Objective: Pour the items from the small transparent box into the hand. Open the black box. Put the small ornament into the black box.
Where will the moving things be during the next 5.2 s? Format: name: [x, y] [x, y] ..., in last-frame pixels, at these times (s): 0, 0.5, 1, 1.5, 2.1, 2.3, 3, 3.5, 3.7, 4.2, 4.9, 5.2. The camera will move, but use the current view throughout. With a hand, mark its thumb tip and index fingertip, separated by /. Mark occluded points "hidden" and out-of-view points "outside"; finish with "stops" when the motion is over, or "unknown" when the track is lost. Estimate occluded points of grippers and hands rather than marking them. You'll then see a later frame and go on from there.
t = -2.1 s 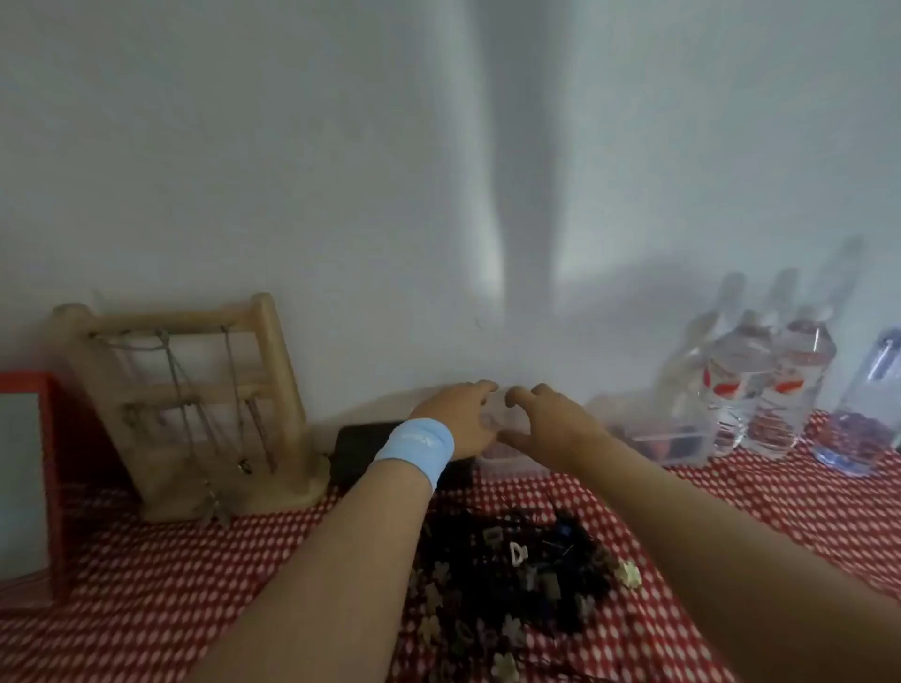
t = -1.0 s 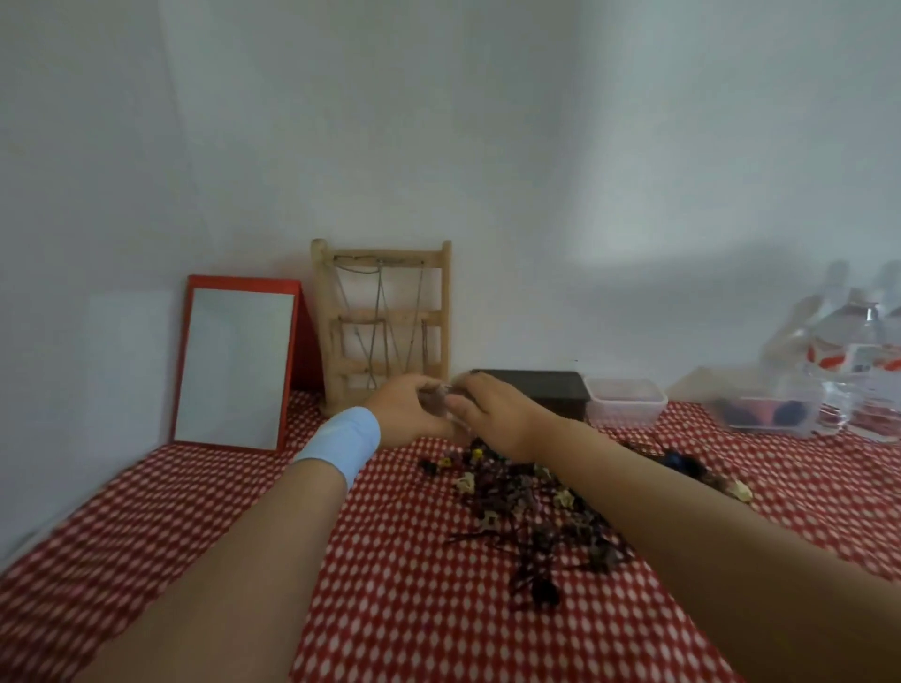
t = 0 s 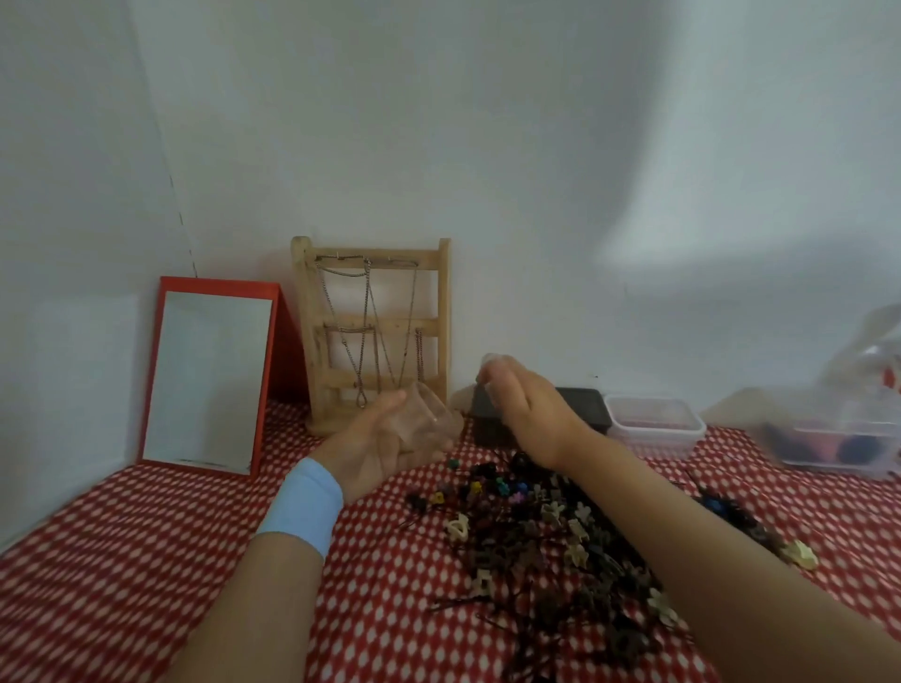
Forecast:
small transparent round box: [420, 418] [411, 459] [406, 463] [400, 468] [400, 468] [400, 468] [400, 468] [400, 468] [400, 468] hidden hidden hidden
small transparent lid: [491, 368] [444, 422] [546, 382] [636, 407] hidden hidden hidden hidden hidden hidden hidden hidden
black hinged box: [549, 415] [549, 415] [549, 415] [553, 415] [538, 415] [534, 417] [538, 414] [544, 413] [546, 409] [529, 400] [537, 405] [541, 404]
left hand: [412, 393]/[439, 406] [418, 473]/[407, 428] [510, 383]/[509, 362] [559, 427]/[555, 389] [512, 431]/[518, 395] [511, 424]/[518, 398] [507, 405]/[522, 380] [499, 429]/[520, 399] [500, 428]/[520, 383] [525, 408]/[506, 424] [484, 396]/[496, 382] [441, 435]/[463, 436]
right hand: [491, 360]/[480, 391] [432, 398]/[438, 398] [525, 402]/[547, 364] [623, 411]/[645, 371] [572, 429]/[572, 415] [573, 426]/[569, 415] [568, 423]/[562, 396] [560, 399]/[570, 390] [563, 390]/[571, 384] [557, 410]/[554, 370] [547, 405]/[531, 394] [490, 452]/[463, 456]

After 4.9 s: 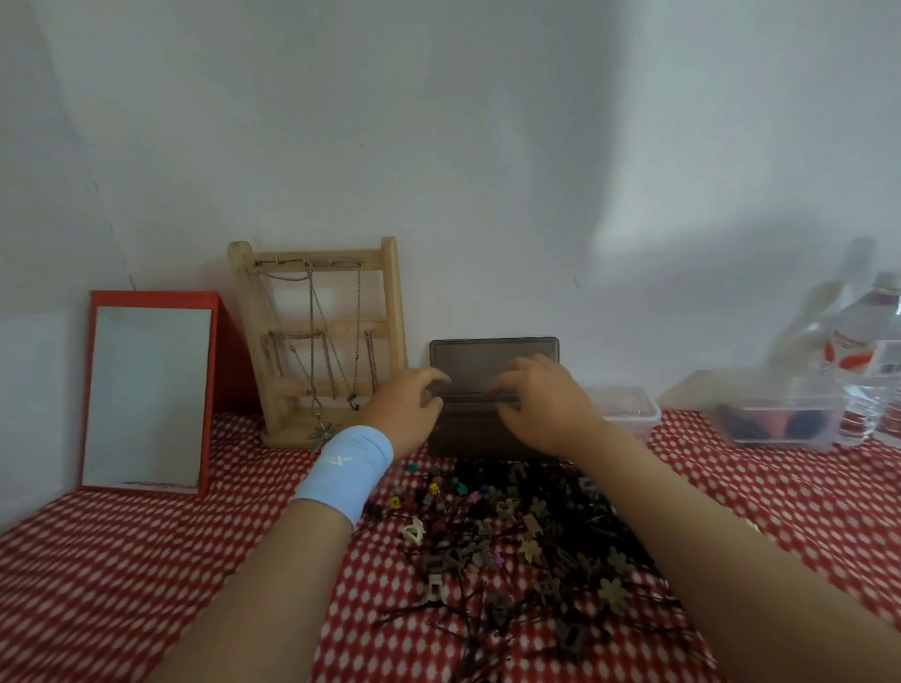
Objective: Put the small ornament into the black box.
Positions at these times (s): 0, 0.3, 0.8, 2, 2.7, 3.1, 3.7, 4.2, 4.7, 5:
left hand: [436, 396]/[450, 381] [395, 439]/[418, 438] [402, 452]/[422, 443] [381, 474]/[374, 411] [371, 496]/[370, 496] [379, 431]/[377, 425] [377, 493]/[376, 423] [366, 501]/[380, 493] [361, 459]/[371, 462] [363, 442]/[367, 434]
right hand: [500, 400]/[485, 391] [445, 452]/[419, 458] [446, 467]/[437, 466] [417, 447]/[397, 429] [398, 494]/[383, 494] [399, 426]/[392, 417] [414, 455]/[401, 460] [430, 499]/[408, 483] [437, 475]/[406, 478] [390, 441]/[386, 437]

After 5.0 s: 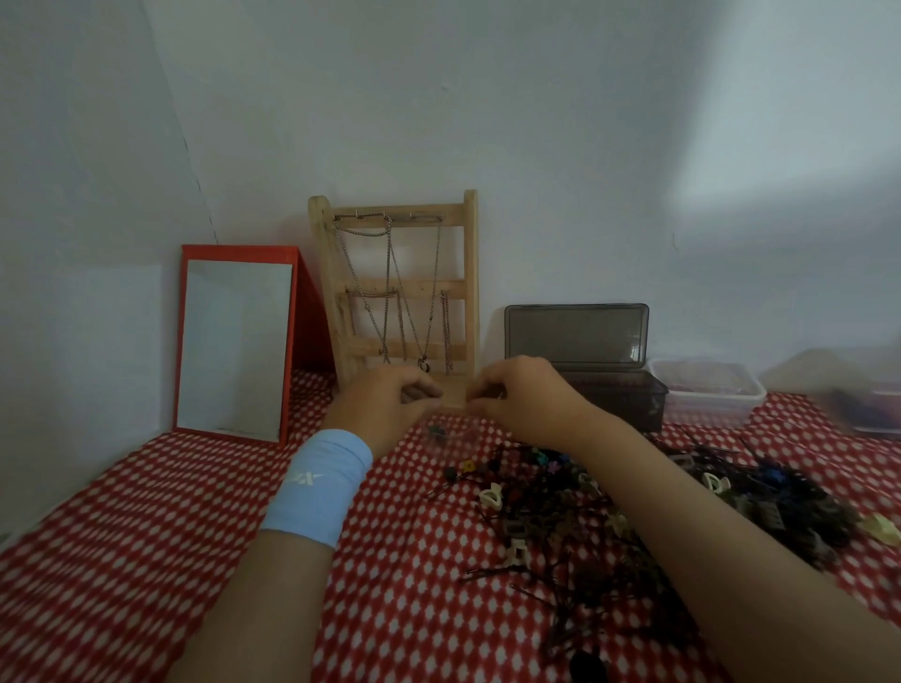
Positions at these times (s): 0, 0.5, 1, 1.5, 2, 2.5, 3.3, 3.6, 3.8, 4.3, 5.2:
left hand: [440, 402]/[444, 394] [449, 425]/[451, 392] [452, 472]/[457, 468] [454, 417]/[457, 402] [470, 420]/[470, 418] [471, 461]/[480, 455] [484, 450]/[496, 448] [485, 474]/[500, 465] [487, 472]/[505, 467] [480, 456]/[490, 453] [479, 475]/[485, 470]
right hand: [468, 403]/[463, 398] [491, 434]/[484, 433] [503, 470]/[482, 461] [502, 433]/[488, 428] [508, 451]/[500, 452] [522, 472]/[518, 472] [508, 468]/[496, 467] [517, 474]/[513, 473] [528, 469]/[523, 468] [505, 494]/[511, 488] [489, 419]/[494, 426]

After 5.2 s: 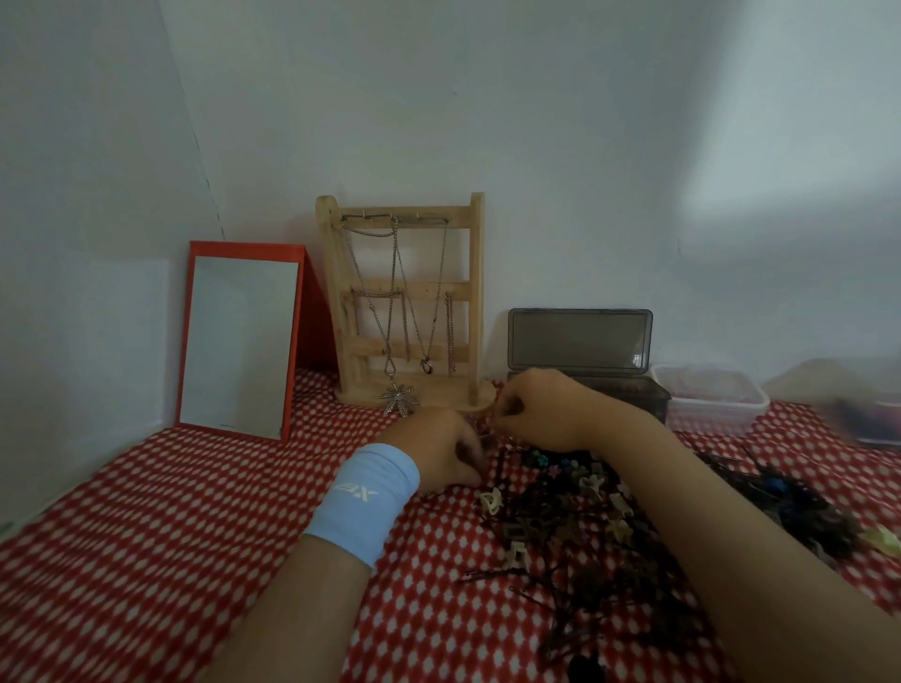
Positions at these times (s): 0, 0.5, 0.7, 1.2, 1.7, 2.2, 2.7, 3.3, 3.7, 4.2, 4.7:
left hand: [480, 476]/[486, 471] [461, 411]/[464, 397] [470, 423]/[465, 390] [516, 438]/[527, 437] [508, 441]/[517, 439] [518, 421]/[529, 414] [467, 396]/[474, 381] [552, 465]/[565, 461] [559, 462]/[564, 449] [525, 430]/[529, 420] [544, 459]/[538, 446]
right hand: [491, 421]/[496, 428] [481, 403]/[473, 384] [512, 405]/[499, 409] [547, 459]/[537, 438] [542, 438]/[543, 435] [540, 465]/[530, 458] [478, 405]/[466, 389] [570, 456]/[550, 454] [566, 444]/[563, 449] [545, 424]/[530, 424] [563, 458]/[541, 462]

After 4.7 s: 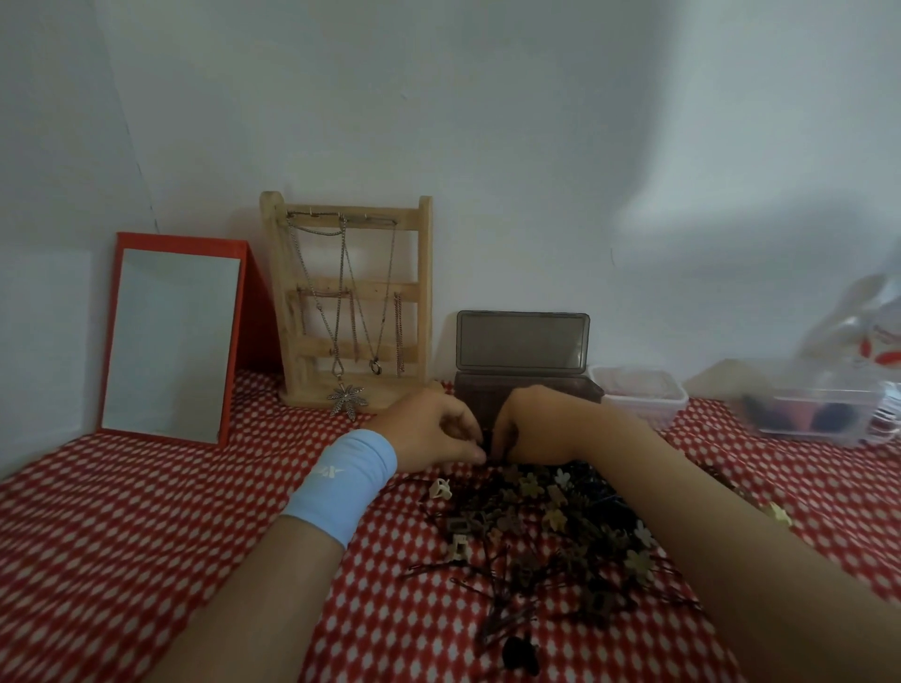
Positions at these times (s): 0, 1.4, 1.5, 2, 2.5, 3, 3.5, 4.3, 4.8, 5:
small transparent round box: hidden [443, 414] [455, 414] [441, 457] [443, 453] [446, 448] stops
cream openwork hair clip: [441, 489] [441, 489] [441, 489] [441, 489] [444, 490] [449, 448] [470, 413] [499, 366] hidden hidden
left hand: [486, 455]/[482, 443] [460, 437]/[438, 381] [470, 444]/[449, 394] [449, 438]/[452, 418] [443, 476]/[451, 473] [459, 450]/[461, 444] [540, 475]/[548, 457] [519, 376]/[522, 363] [546, 415]/[551, 417] [547, 431]/[566, 429]
right hand: [506, 454]/[485, 458] [478, 401]/[461, 407] [497, 405]/[479, 411] [503, 471]/[497, 469] [528, 436]/[516, 454] [540, 418]/[526, 419] [565, 470]/[551, 468] [566, 373]/[548, 371] [568, 411]/[559, 413] [576, 450]/[562, 443]

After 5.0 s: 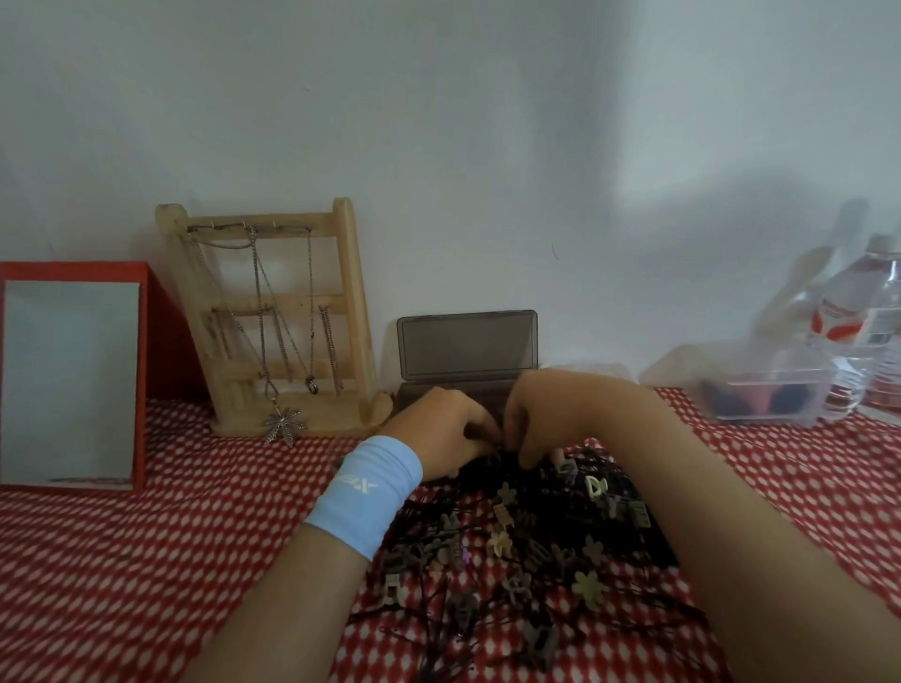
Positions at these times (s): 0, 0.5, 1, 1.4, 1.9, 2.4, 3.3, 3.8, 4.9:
small black hair clip: hidden [517, 430] [500, 378] hidden hidden hidden hidden hidden hidden
beige flower hair clip: [507, 493] [507, 493] [507, 493] [507, 493] [507, 493] [486, 488] [448, 478] hidden hidden
left hand: [492, 443]/[512, 439] [492, 465]/[497, 458] [458, 379]/[469, 382] [442, 383]/[450, 367] [491, 470]/[504, 461] [462, 429]/[467, 430] [446, 467]/[455, 458] [439, 381]/[446, 360] [459, 508]/[457, 507]
right hand: [523, 461]/[509, 455] [524, 440]/[515, 430] [500, 381]/[495, 352] [492, 434]/[466, 446] [504, 446]/[497, 452] [497, 499]/[477, 466] [483, 516]/[469, 504] [476, 375]/[468, 370] [466, 507]/[456, 498]

